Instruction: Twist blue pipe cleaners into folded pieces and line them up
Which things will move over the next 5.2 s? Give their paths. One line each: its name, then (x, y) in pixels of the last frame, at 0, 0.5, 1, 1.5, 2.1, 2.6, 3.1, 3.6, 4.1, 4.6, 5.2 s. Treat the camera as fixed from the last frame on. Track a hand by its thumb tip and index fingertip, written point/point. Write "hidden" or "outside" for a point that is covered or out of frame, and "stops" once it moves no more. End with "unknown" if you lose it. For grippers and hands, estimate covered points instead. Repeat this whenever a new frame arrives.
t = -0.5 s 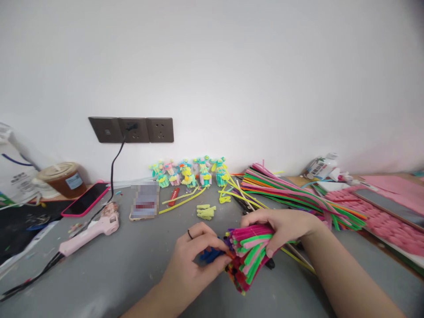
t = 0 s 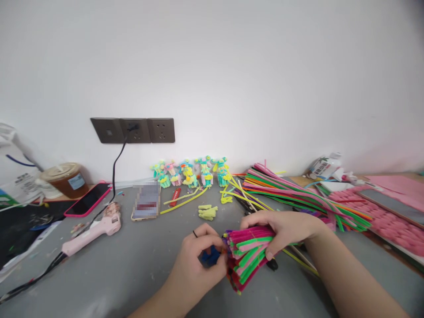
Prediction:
bundle of multicolored pipe cleaners: (258, 247) (259, 246) (260, 247) (264, 244) (273, 233) (277, 236) (277, 220) (273, 192) stops
pair of long blue pipe cleaners: hidden hidden hidden hidden (202, 206) (132, 117) (194, 192) (194, 198) (201, 202) (197, 186) (223, 216)
left hand: (222, 254)/(230, 254) (220, 251)/(224, 257) (230, 251)/(218, 263) (216, 239)/(220, 248) (169, 193)/(165, 196) (113, 185)/(110, 182) (160, 191)/(151, 199) (171, 199)/(163, 193) (175, 212)/(180, 207) (169, 203)/(169, 208) (215, 244)/(206, 246)
right hand: (274, 268)/(247, 242) (270, 267)/(244, 243) (272, 269)/(245, 246) (269, 263)/(243, 242) (269, 246)/(245, 225) (276, 253)/(248, 230) (266, 228)/(245, 203) (258, 186)/(254, 173) (237, 194)/(229, 186) (235, 192)/(228, 184) (228, 198)/(220, 207)

